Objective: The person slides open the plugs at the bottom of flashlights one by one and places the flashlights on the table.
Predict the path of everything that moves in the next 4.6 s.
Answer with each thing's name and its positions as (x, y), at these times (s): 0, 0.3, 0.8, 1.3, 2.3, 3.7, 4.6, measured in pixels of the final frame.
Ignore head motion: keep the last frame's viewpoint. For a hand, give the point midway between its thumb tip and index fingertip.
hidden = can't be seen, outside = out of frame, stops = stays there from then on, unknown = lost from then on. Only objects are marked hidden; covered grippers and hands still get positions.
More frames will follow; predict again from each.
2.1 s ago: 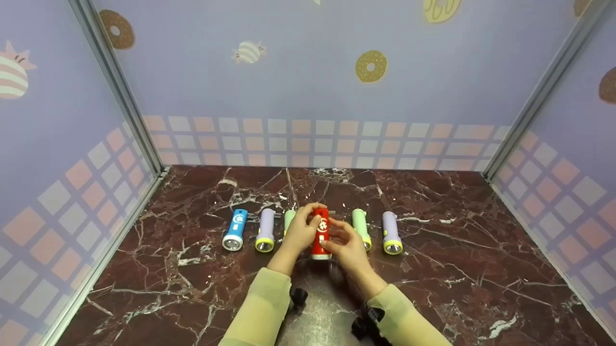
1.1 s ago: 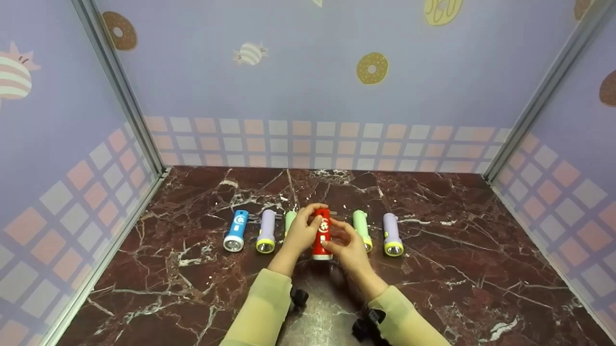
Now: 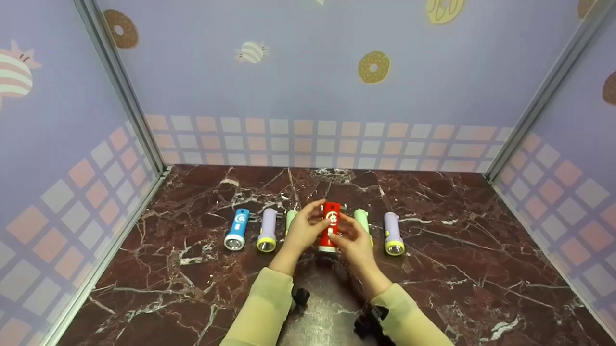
left hand: (325, 207) (324, 208) (320, 205) (316, 203) (315, 207) (312, 217) (312, 217)
right hand: (331, 221) (331, 220) (329, 220) (327, 222) (325, 223) (321, 226) (320, 227)

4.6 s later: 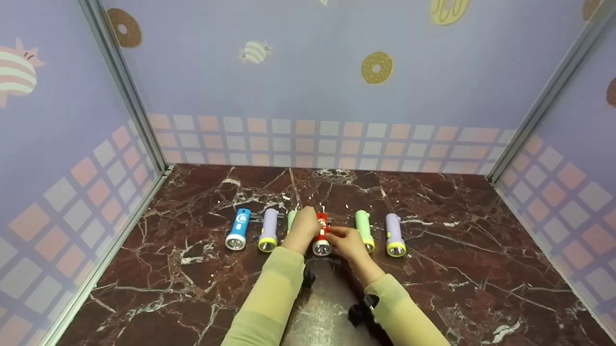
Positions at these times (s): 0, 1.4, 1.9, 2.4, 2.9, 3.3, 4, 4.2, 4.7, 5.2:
light green flashlight: (364, 230) (364, 230) (364, 230) (364, 230) (364, 233) (364, 233) (363, 229) (363, 227) (362, 222) (357, 218)
left hand: (313, 218) (318, 206) (335, 200) (347, 210) (354, 218) (355, 221) (355, 217) (355, 215) (354, 210) (347, 208)
right hand: (322, 228) (335, 219) (352, 212) (367, 211) (368, 217) (367, 220) (365, 219) (365, 217) (363, 214) (358, 212)

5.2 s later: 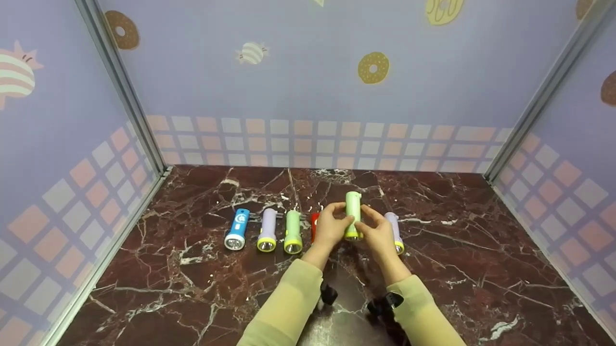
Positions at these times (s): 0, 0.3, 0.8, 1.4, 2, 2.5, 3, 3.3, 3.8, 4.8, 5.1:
light green flashlight: (353, 215) (348, 214) (342, 215) (342, 216) (343, 216) (339, 217) (331, 221) stops
left hand: (345, 207) (341, 207) (334, 208) (332, 210) (333, 211) (328, 205) (323, 198) (323, 199) (324, 201) stops
right hand: (356, 211) (352, 212) (344, 212) (341, 214) (340, 215) (337, 216) (330, 220) (329, 221) (328, 223) stops

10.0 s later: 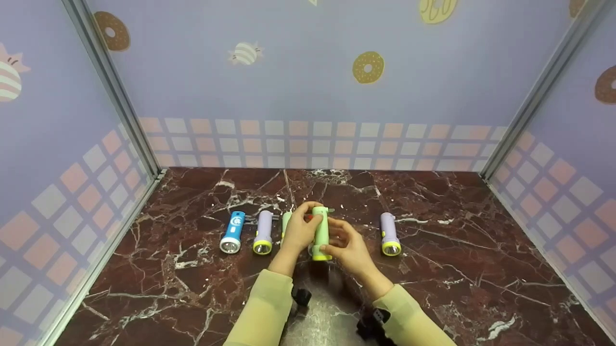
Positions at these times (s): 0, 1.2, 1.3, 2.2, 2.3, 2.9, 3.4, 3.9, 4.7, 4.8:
light green flashlight: (321, 234) (320, 234) (321, 233) (325, 229) (326, 228) (330, 225) stops
right hand: (320, 229) (319, 229) (320, 229) (324, 225) (326, 224) (331, 221) stops

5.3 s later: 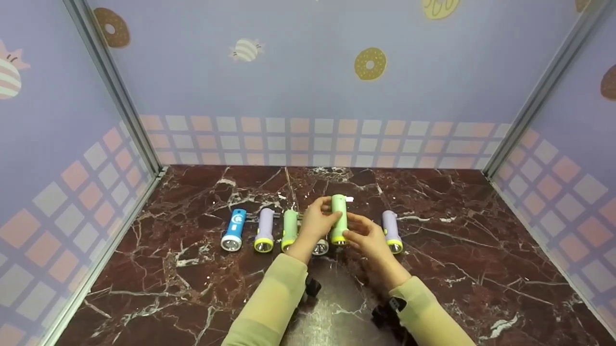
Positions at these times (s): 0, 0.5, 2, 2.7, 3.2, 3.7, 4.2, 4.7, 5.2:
light green flashlight: (339, 219) (343, 225) (346, 232) (346, 233) stops
left hand: (333, 201) (337, 208) (340, 218) (338, 221) (337, 222) (337, 221) (340, 208) (362, 202) (378, 214)
right hand: (341, 219) (345, 223) (348, 230) (348, 230) (349, 230) (352, 229) (365, 222) (386, 212) (397, 216)

